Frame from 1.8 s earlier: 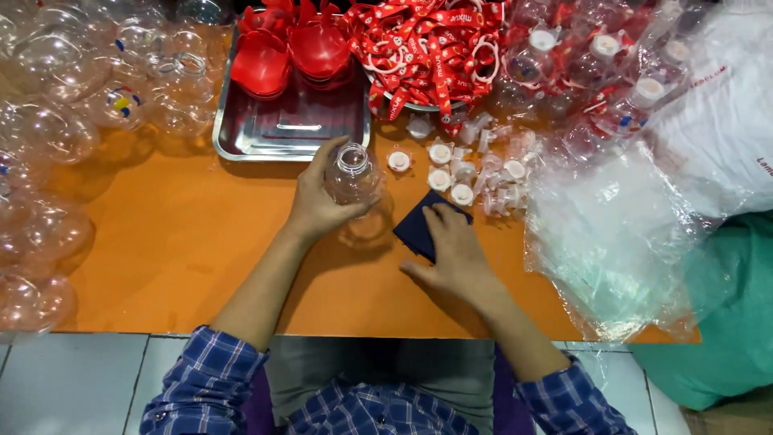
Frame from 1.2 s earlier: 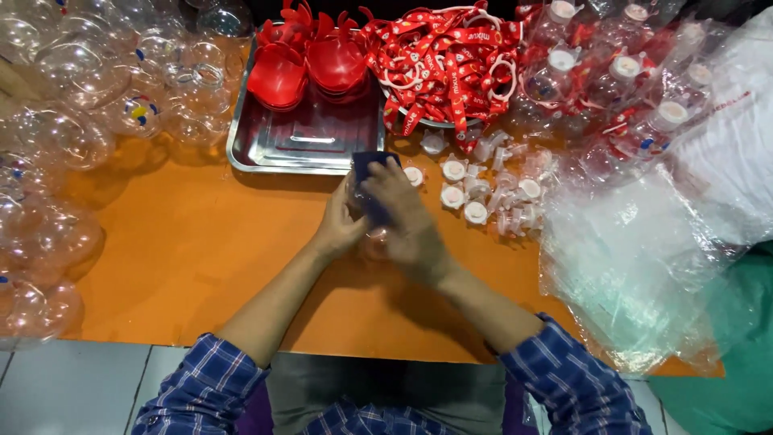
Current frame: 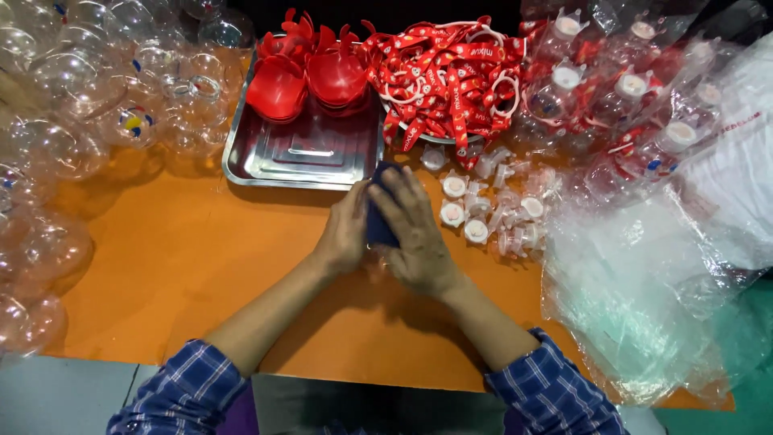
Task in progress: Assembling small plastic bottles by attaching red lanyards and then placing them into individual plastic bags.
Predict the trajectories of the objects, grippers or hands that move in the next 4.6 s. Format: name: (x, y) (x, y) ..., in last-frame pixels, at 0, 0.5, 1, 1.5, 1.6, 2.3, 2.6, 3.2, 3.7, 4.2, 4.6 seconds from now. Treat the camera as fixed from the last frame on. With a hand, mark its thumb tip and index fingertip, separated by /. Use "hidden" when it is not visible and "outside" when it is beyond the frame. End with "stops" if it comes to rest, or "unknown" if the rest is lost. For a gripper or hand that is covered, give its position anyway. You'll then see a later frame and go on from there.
clear snowman-shaped plastic bottle: (377, 217) (383, 214) (393, 221) (379, 205) (377, 204) (379, 203) (376, 205) (382, 208) (371, 211) (380, 212) (380, 217)
dark blue cloth: (384, 205) (407, 196) (420, 189) (376, 218) (379, 221) (382, 219) (420, 205) (422, 204) (386, 236) (414, 209) (410, 206)
left hand: (365, 198)/(378, 182) (400, 253)/(379, 167) (408, 281)/(402, 190) (395, 244)/(363, 170) (399, 242)/(363, 168) (401, 256)/(368, 173) (398, 252)/(377, 191) (367, 228)/(382, 194) (355, 210)/(375, 197) (391, 220)/(374, 186) (359, 202)/(376, 177)
right hand: (371, 243)/(371, 189) (395, 218)/(399, 172) (399, 207)/(401, 177) (379, 251)/(355, 206) (381, 252)/(362, 212) (373, 244)/(372, 219) (416, 213)/(399, 198) (380, 240)/(403, 192) (367, 248)/(381, 217) (405, 219)/(400, 199) (392, 225)/(399, 176)

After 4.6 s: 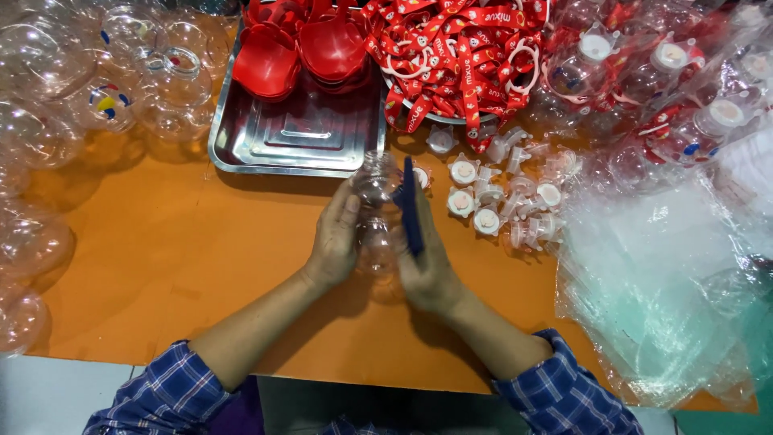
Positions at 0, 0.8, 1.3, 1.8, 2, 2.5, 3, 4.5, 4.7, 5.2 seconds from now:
clear snowman-shaped plastic bottle: (378, 215) (397, 255) (411, 253) (391, 215) (387, 219) (385, 222) (386, 220) (376, 215) stops
dark blue cloth: (411, 208) (407, 234) (446, 198) (393, 220) (418, 207) (403, 201) (409, 196) (406, 225) (414, 221) (415, 211)
left hand: (354, 199)/(374, 168) (415, 264)/(415, 244) (414, 281)/(405, 216) (382, 215)/(390, 183) (382, 216)/(392, 191) (368, 204)/(399, 189) (369, 201)/(402, 190) (345, 194)/(381, 198) (363, 201)/(391, 198) (372, 204)/(375, 203)
right hand: (391, 227)/(399, 170) (391, 229)/(396, 220) (455, 193)/(455, 205) (386, 231)/(385, 184) (412, 210)/(398, 172) (399, 231)/(395, 184) (410, 219)/(406, 175) (405, 238)/(402, 213) (416, 231)/(411, 208) (420, 223)/(404, 207)

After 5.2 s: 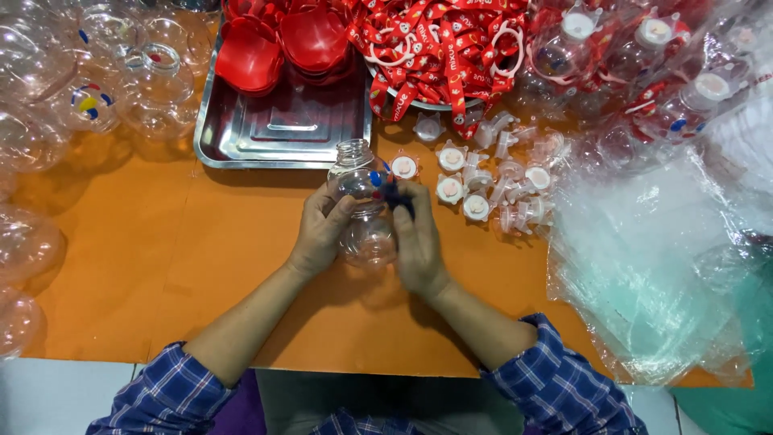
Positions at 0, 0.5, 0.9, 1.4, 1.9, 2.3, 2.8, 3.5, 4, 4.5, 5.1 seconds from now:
clear snowman-shaped plastic bottle: (364, 205) (354, 197) (370, 196) (357, 205) (370, 199) (351, 204) (348, 201) (350, 198) (356, 206) (352, 207) (346, 206)
dark blue cloth: (400, 199) (360, 211) (404, 202) (379, 209) (404, 201) (383, 208) (380, 227) (376, 211) (388, 198) (385, 201) (369, 200)
left hand: (356, 194)/(361, 193) (338, 172)/(355, 171) (359, 188)/(355, 167) (335, 180)/(350, 170) (342, 181)/(342, 155) (332, 177)/(347, 158) (361, 216)/(320, 155) (356, 188)/(330, 153) (377, 202)/(358, 166) (362, 188)/(341, 161) (350, 179)/(337, 165)
right hand: (405, 210)/(389, 195) (350, 249)/(350, 213) (362, 235)/(396, 186) (341, 251)/(375, 199) (356, 232)/(392, 181) (344, 254)/(374, 190) (392, 188)/(363, 181) (359, 230)/(374, 185) (379, 217)/(374, 179) (377, 226)/(377, 181) (367, 234)/(367, 202)

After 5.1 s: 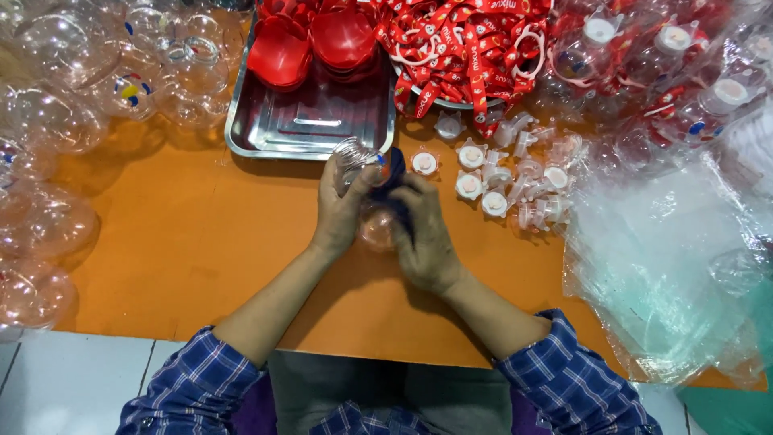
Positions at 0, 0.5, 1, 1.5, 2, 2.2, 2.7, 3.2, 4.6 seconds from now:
dark blue cloth: (394, 191) (387, 203) (385, 204) (389, 207) (416, 201) (392, 208) (414, 200) (416, 201) (406, 194)
left hand: (376, 169)/(363, 158) (365, 170)/(369, 166) (349, 165)/(362, 161) (349, 159)/(365, 152) (380, 179)/(380, 166) (369, 171)/(366, 152) (341, 167)/(362, 148) (333, 170)/(355, 148) (318, 166)/(362, 155)
right hand: (392, 223)/(391, 193) (373, 240)/(370, 214) (383, 251)/(371, 204) (390, 249)/(376, 207) (412, 221)/(403, 177) (391, 249)/(385, 202) (423, 221)/(410, 180) (427, 220)/(408, 184) (392, 243)/(403, 193)

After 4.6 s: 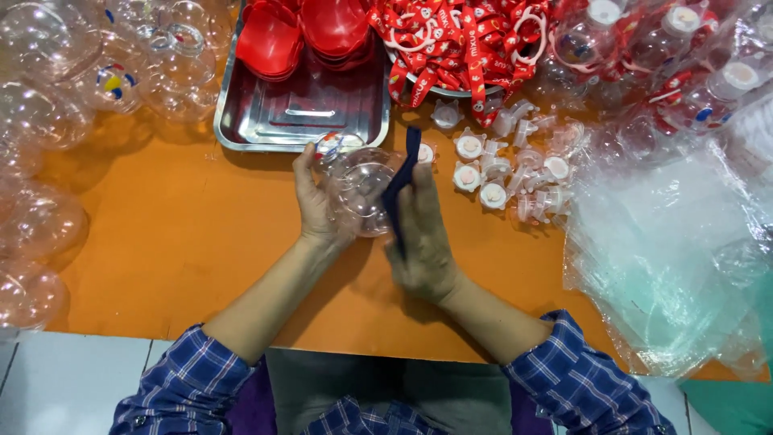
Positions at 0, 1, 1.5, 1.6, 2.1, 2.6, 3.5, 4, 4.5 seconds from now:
clear snowman-shaped plastic bottle: (358, 184) (363, 189) (380, 194) (379, 195) (373, 194) (385, 188) (369, 185) stops
dark blue cloth: (402, 187) (402, 185) (407, 203) (409, 200) (416, 199) (415, 188) (382, 186) (384, 188) (378, 196)
left hand: (311, 158)/(357, 146) (354, 163)/(353, 155) (371, 170)/(363, 141) (381, 172)/(366, 145) (383, 168)/(373, 159) (379, 167)/(375, 152) (355, 160)/(382, 153) (349, 157)/(387, 149) (340, 157)/(380, 145)
right hand: (387, 238)/(399, 187) (399, 218)/(397, 166) (372, 235)/(402, 181) (381, 232)/(401, 179) (385, 234)/(399, 190) (416, 213)/(407, 180) (369, 246)/(373, 194) (365, 243)/(373, 191) (353, 251)/(359, 202)

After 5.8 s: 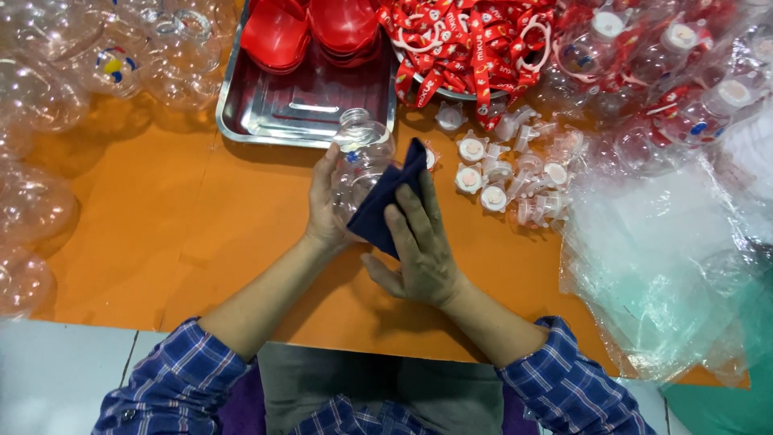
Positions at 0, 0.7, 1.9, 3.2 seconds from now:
clear snowman-shaped plastic bottle: (360, 175) (401, 218) (409, 229) (387, 236)
dark blue cloth: (391, 202) (427, 174) (410, 197) (422, 177)
left hand: (335, 148)/(368, 137) (381, 169)/(413, 173) (428, 282)/(406, 154) (406, 275)/(383, 195)
right hand: (361, 254)/(388, 204) (402, 228)/(437, 152) (419, 197)/(429, 213) (415, 214)/(421, 160)

